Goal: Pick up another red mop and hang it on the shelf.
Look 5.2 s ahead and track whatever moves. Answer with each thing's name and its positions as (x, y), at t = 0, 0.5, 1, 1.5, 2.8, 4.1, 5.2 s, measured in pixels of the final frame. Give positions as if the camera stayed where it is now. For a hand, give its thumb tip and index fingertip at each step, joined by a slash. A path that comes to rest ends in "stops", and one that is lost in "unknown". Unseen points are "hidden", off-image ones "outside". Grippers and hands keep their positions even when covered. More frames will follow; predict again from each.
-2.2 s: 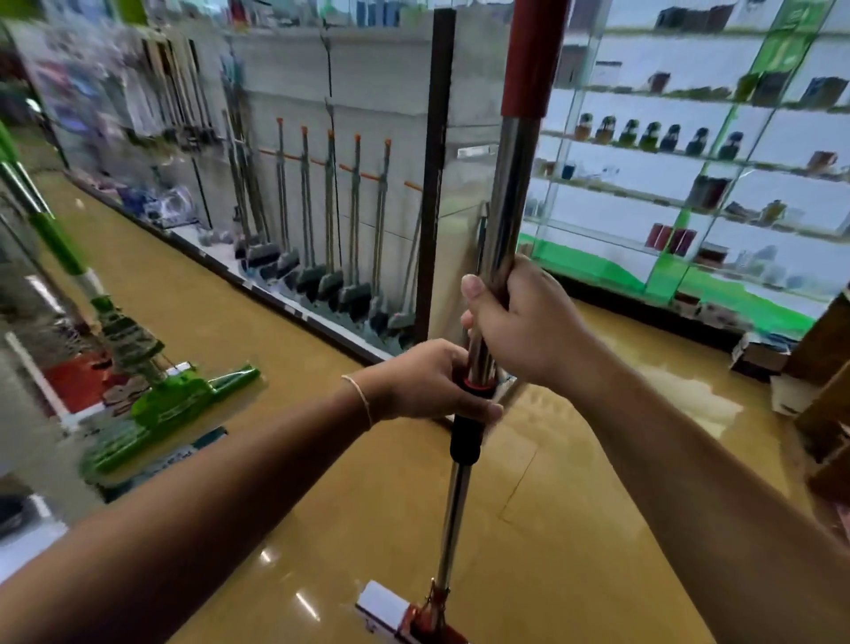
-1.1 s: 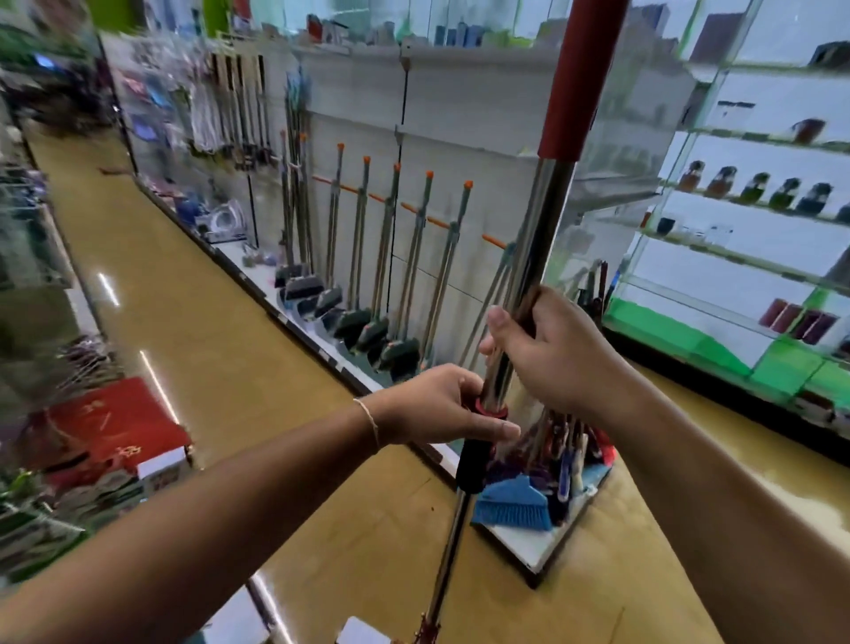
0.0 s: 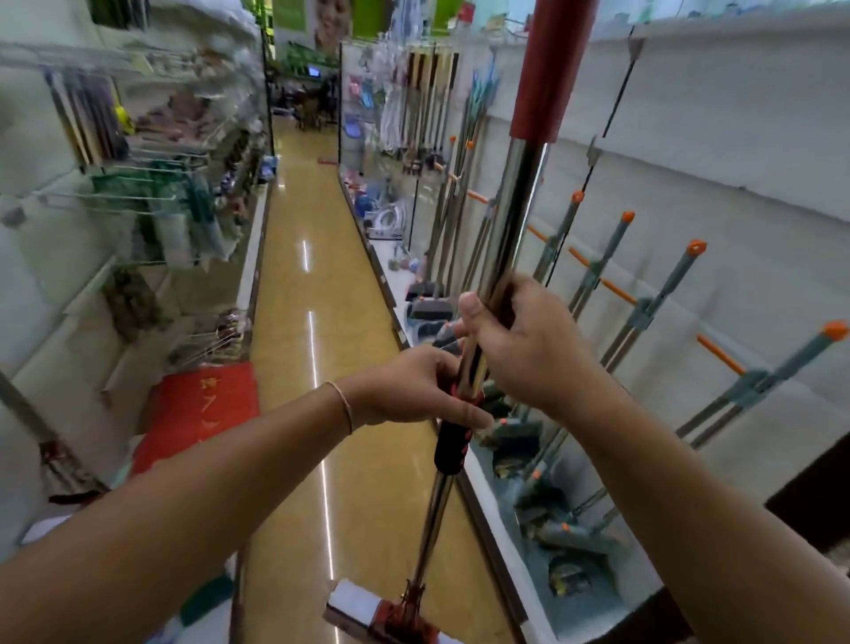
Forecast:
red mop with red-and-black ribbed grip: (454, 438) (384, 293) (327, 241) (300, 231) (180, 216) (86, 154) (50, 131)
left hand: (485, 415)/(461, 407) (405, 272)/(409, 274) (338, 216)/(334, 229) (288, 200)/(286, 211) (140, 163)/(136, 171) outside outside
right hand: (459, 292)/(462, 304) (381, 189)/(381, 197) (311, 120)/(305, 132) (246, 129)/(250, 150) outside outside outside

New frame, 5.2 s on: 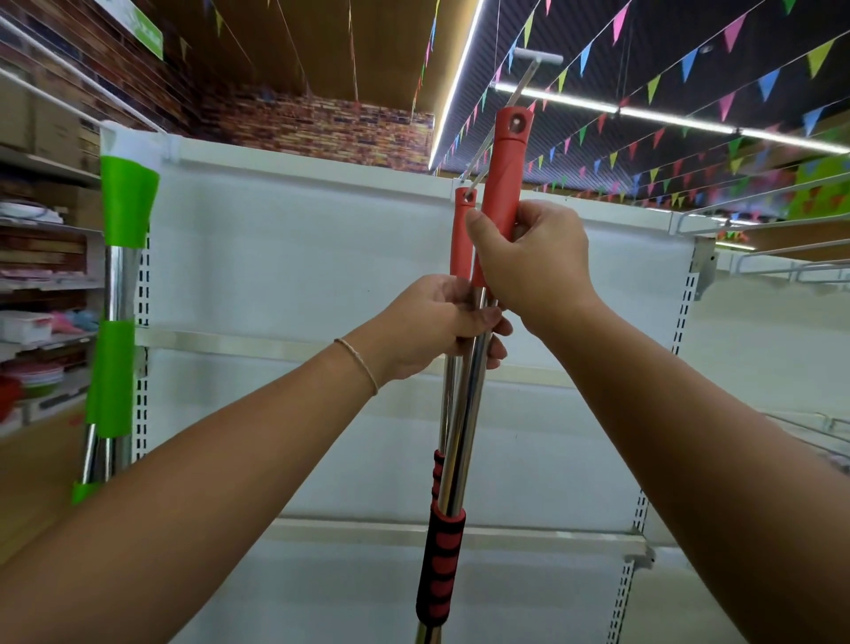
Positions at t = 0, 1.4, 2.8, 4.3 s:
red mop with red-and-black ribbed grip: (441, 566) (437, 505) (436, 501) hidden
left hand: (492, 315)/(502, 316) (468, 321)/(468, 342) (401, 433)/(393, 421) unknown
right hand: (467, 201)/(480, 224) (450, 246)/(456, 260) (456, 348)/(461, 361) outside

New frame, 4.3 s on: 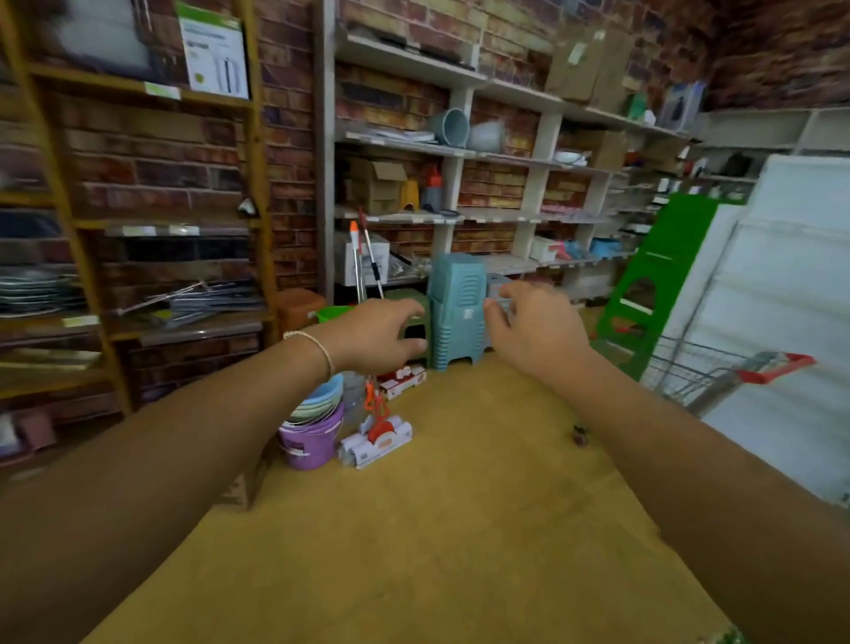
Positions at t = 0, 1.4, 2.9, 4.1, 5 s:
left hand: (427, 341)/(423, 311) (401, 240)/(402, 230) (462, 226)/(462, 220) (429, 224)/(423, 221) (381, 244)/(375, 245)
right hand: (488, 297)/(502, 303) (423, 225)/(434, 222) (477, 218)/(483, 218) (444, 218)/(442, 217) (386, 233)/(383, 234)

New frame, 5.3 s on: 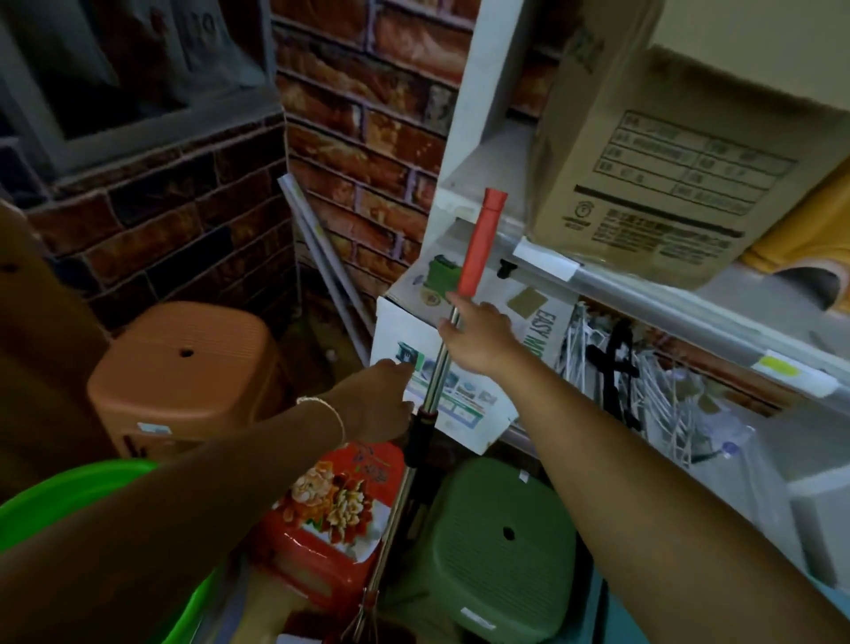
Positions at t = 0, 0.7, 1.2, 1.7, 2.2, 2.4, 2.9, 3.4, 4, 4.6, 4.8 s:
red mop with plain black grip: (420, 438) (405, 489) (392, 556) (385, 593) outside outside outside hidden hidden hidden hidden
left hand: (409, 395)/(404, 364) (440, 433)/(414, 419) (468, 499)/(439, 507) (432, 556)/(444, 559) outside outside unknown
right hand: (441, 316)/(448, 289) (442, 366)/(434, 332) (453, 429)/(445, 422) (442, 508)/(411, 492) outside unknown

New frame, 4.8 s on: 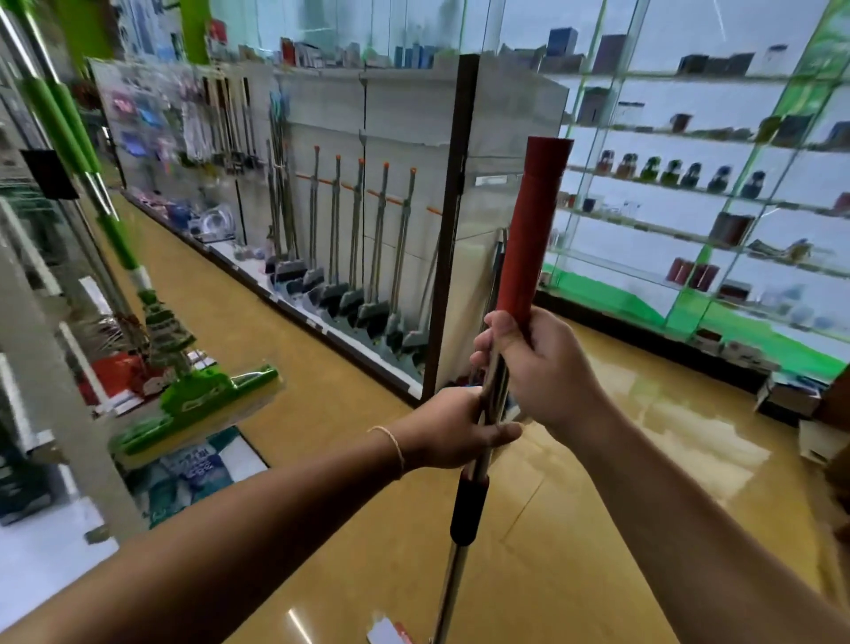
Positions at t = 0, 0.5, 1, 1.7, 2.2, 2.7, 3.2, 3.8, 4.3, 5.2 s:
red mop with plain black grip: (467, 509) (412, 332) (392, 267) (370, 224) (337, 199) (303, 187) (277, 184) (228, 179) (201, 167) (158, 143)
left hand: (521, 426)/(502, 424) (452, 292)/(441, 296) (414, 235)/(408, 244) (375, 200)/(375, 204) (342, 167)/(340, 180) (298, 155)/(295, 168) (254, 156)/(253, 161) (194, 137)/(187, 144) (154, 120)/(157, 120) (108, 95)/(99, 85)
right hand: (494, 313)/(483, 322) (427, 212)/(424, 224) (398, 179)/(395, 189) (362, 155)/(361, 156) (328, 135)/(325, 137) (282, 120)/(279, 123) (240, 121)/(241, 127) (181, 100)/(180, 106) (144, 75)/(147, 81) (87, 10)/(94, 23)

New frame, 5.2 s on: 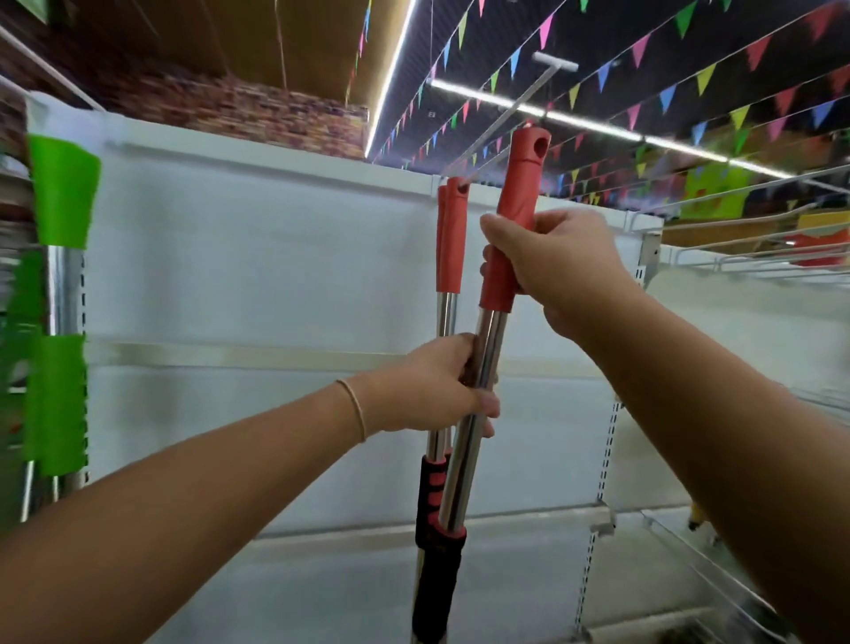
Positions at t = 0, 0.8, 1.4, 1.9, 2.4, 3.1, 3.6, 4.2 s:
red mop with plain black grip: (437, 582) (449, 537) (446, 523) (448, 504) (469, 504) (433, 473) (434, 484) (432, 499)
left hand: (501, 407)/(494, 381) (475, 377)/(486, 357) (475, 374)/(490, 356) (472, 376)/(498, 359) (483, 377)/(495, 360) (456, 373)/(466, 356) (453, 364)/(456, 359) (452, 355)/(443, 358)
right hand: (485, 215)/(497, 240) (473, 194)/(486, 222) (479, 191)/(491, 227) (476, 194)/(489, 232) (488, 192)/(497, 236) (458, 217)/(466, 252) (447, 228)/(452, 255) (441, 236)/(447, 265)

